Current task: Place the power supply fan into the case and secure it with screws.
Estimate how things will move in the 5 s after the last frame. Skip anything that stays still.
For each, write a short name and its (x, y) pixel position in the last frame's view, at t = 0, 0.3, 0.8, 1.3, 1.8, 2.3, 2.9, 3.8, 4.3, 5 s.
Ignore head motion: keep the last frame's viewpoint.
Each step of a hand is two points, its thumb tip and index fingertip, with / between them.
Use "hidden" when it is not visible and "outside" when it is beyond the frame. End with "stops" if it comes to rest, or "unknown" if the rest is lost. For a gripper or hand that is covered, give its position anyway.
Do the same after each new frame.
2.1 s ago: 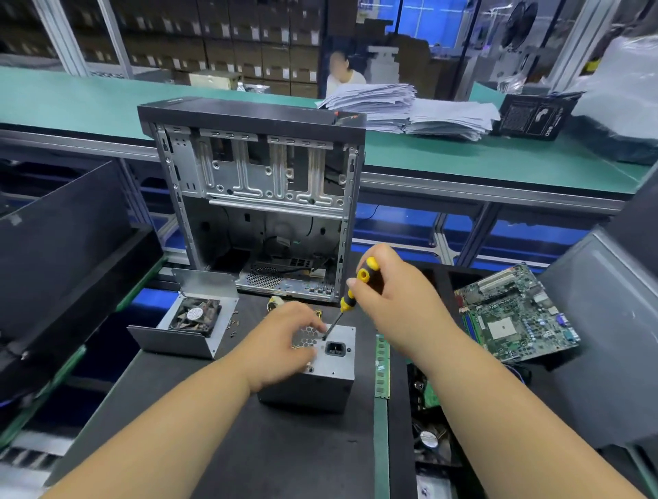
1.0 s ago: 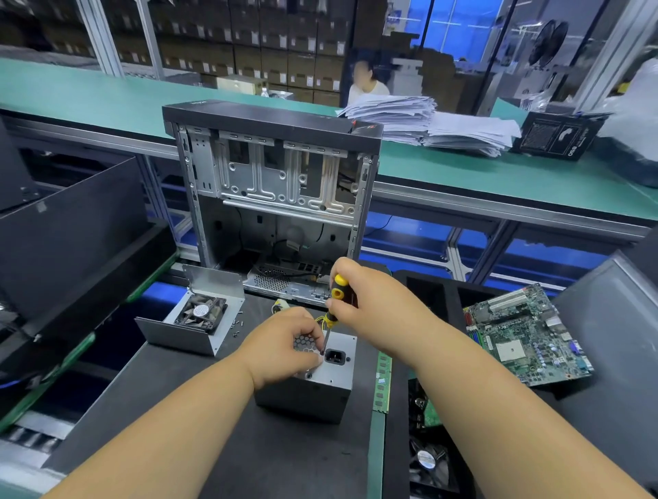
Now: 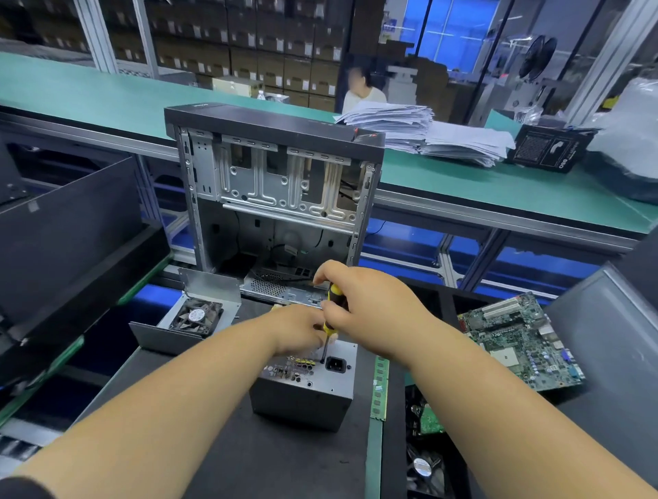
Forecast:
left hand: (323, 336)/(320, 342) (329, 351)/(320, 342) (327, 349)/(317, 350) (329, 346)/(322, 345) (326, 350)/(321, 348) (326, 349)/(320, 345) (324, 347)/(324, 347) stops
right hand: (325, 299)/(314, 281) (332, 300)/(319, 290) (318, 296)/(332, 296) (329, 273)/(352, 296) (325, 302)/(339, 299) (329, 304)/(317, 294) (340, 292)/(349, 290) (334, 299)/(348, 293) (334, 317)/(313, 299) (315, 305)/(334, 301)

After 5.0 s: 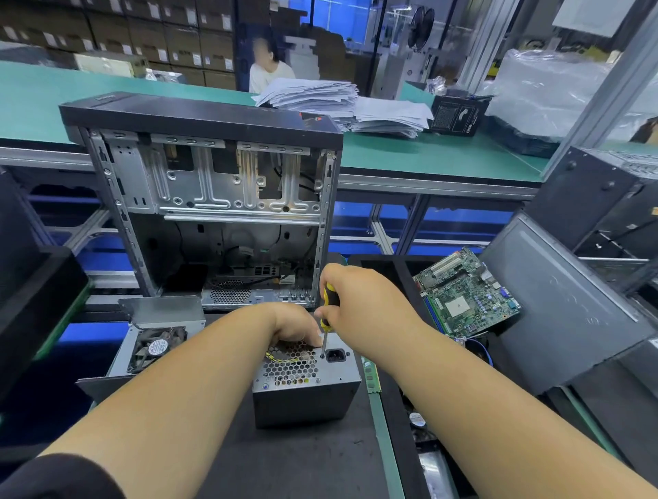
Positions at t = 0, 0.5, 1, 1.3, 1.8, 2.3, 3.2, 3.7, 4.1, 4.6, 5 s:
yellow and black screwdriver: (326, 320) (365, 296) (377, 290) (352, 323) (351, 325) (351, 345) (321, 306) (285, 276) (262, 280) (262, 282) (296, 290)
grey power supply unit: (306, 382) (306, 381) (303, 380) (304, 378) (307, 370) (308, 367) (307, 385) stops
black cooling fan: (157, 347) (157, 347) (157, 347) (157, 347) (157, 347) (157, 347) (157, 347) (157, 347) (163, 342) (167, 338) (185, 315)
left hand: (313, 342)/(302, 339) (330, 343)/(315, 350) (328, 358)/(322, 346) (284, 341)/(280, 339) (275, 363)/(269, 350) (279, 378)/(271, 366) (259, 369)/(257, 371) (115, 337)/(111, 340) (185, 352)/(129, 337) (180, 353)/(138, 335) (206, 337)/(174, 293)
right hand: (313, 307)/(334, 299) (368, 275)/(374, 265) (377, 300)/(360, 295) (332, 330)/(329, 333) (325, 356)/(333, 342) (330, 374)/(344, 360) (326, 314)/(302, 309) (269, 277)/(281, 277) (275, 281)/(265, 289) (265, 306)/(255, 291) (281, 310)/(275, 304)

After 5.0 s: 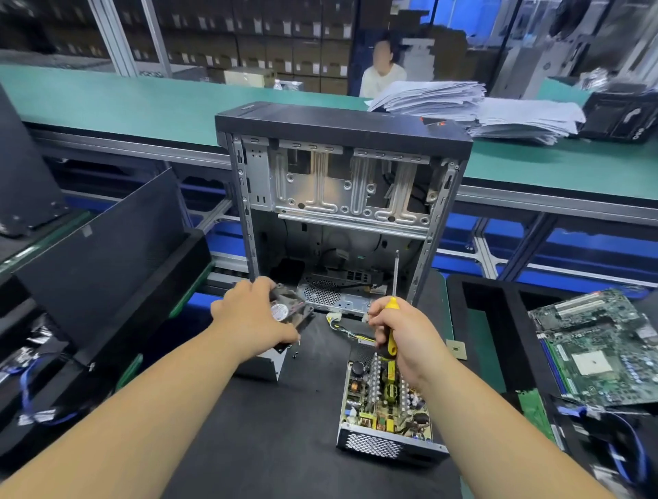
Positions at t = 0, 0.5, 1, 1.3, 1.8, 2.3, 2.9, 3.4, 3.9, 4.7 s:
yellow and black screwdriver: (393, 307) (448, 311) (477, 356) (461, 366) (421, 405) (417, 410) (414, 417) (396, 343) (350, 320) (342, 302)
black cooling fan: (285, 311) (386, 349) (419, 377) (401, 376) (379, 415) (382, 421) (376, 420) (375, 425) stops
left hand: (299, 335)/(277, 287) (367, 380)/(397, 311) (422, 421)/(431, 329) (376, 342)/(385, 346) (355, 396)/(358, 389) (362, 415)/(358, 416) (350, 412)/(350, 422) (289, 358)/(298, 353) (273, 320)/(286, 318) (296, 316)/(295, 320)
right hand: (374, 325)/(369, 317) (426, 313)/(419, 311) (436, 376)/(449, 376) (422, 380)/(434, 379) (401, 408)/(411, 406) (400, 409)/(417, 427) (399, 420)/(420, 434) (403, 355)/(398, 340) (355, 325)/(355, 318) (349, 307)/(351, 299)

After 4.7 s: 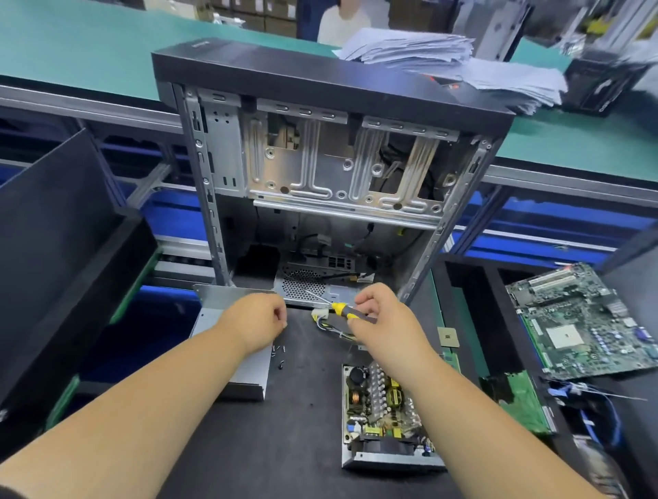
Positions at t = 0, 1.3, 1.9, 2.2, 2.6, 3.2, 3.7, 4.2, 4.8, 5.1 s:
yellow and black screwdriver: (342, 310) (355, 305) (413, 367) (450, 382) (467, 414) (470, 433) (475, 363) (468, 357) stops
grey power supply unit: (387, 415) (387, 415) (387, 415) (387, 415) (392, 412) (393, 417) (398, 403) stops
small metal screw: hidden (290, 300) (354, 348) (379, 352) hidden hidden hidden hidden hidden hidden
left hand: (278, 320)/(279, 325) (285, 294)/(294, 304) (346, 338)/(353, 351) (381, 360)/(388, 348) (397, 469)/(405, 442) (399, 464)/(405, 434) (400, 382)/(401, 396) (421, 390)/(415, 386) (420, 393)/(418, 382) (422, 396)/(421, 386)
right hand: (351, 315)/(354, 306) (367, 298)/(367, 302) (419, 373)/(419, 363) (461, 387)/(452, 384) (456, 441)/(457, 424) (467, 472)/(477, 467) (459, 386)/(466, 396) (453, 380)/(457, 385) (455, 384)/(457, 388) (457, 386)/(459, 390)

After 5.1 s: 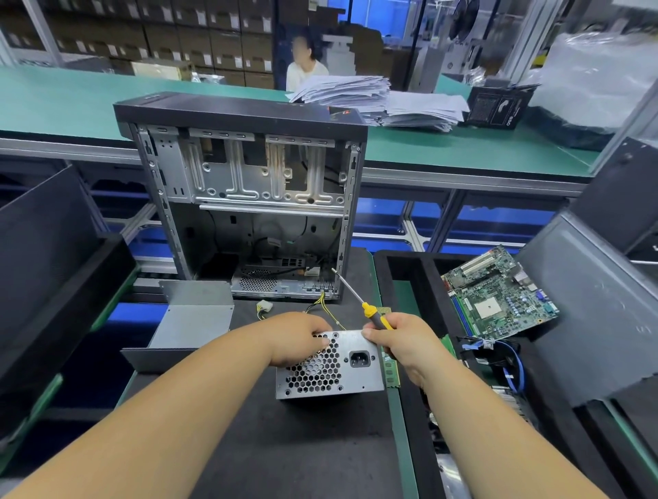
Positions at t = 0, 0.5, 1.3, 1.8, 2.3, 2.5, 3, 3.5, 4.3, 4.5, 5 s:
yellow and black screwdriver: (371, 312) (370, 311) (371, 317) (371, 316) (371, 315) (372, 315) (391, 307) (393, 314) (349, 312) (345, 311) (338, 311)
right hand: (362, 332)/(364, 335) (362, 332)/(364, 334) (364, 336)/(367, 338) (365, 336)/(367, 338) (363, 335)/(367, 338) (364, 336)/(367, 339) (396, 314)/(403, 308) (395, 313)/(401, 311) (347, 305)/(355, 292) (353, 298)/(342, 299) (343, 287)/(345, 278)

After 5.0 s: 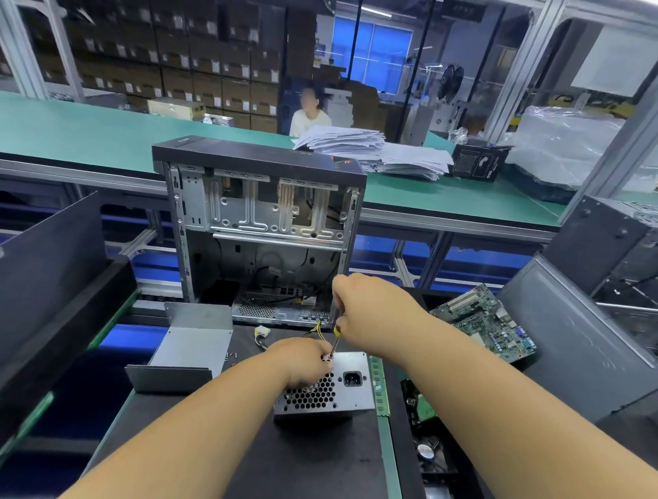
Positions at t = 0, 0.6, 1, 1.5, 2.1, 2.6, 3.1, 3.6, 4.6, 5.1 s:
yellow and black screwdriver: (337, 331) (340, 326) (348, 330) (343, 327) (332, 326) (336, 321) (344, 310) (357, 283) (325, 290) (331, 289)
grey power supply unit: (326, 387) (324, 385) (324, 385) (324, 385) (323, 385) (323, 384) (324, 380) (323, 372) (317, 368) (317, 368)
left hand: (332, 360)/(330, 362) (332, 357)/(325, 358) (332, 356)/(330, 356) (331, 357)/(329, 354) (330, 355)/(326, 356) (331, 354)/(328, 349) (327, 343)/(320, 353) (326, 332)/(327, 339) (233, 354)/(233, 350) (235, 343)/(240, 346)
right hand: (342, 310)/(344, 302) (347, 304)/(351, 299) (340, 284)/(374, 311) (334, 290)/(369, 311) (320, 306)/(337, 305) (330, 300)/(349, 296) (347, 284)/(361, 289) (373, 283)/(367, 281) (338, 290)/(332, 285) (344, 288)/(338, 282)

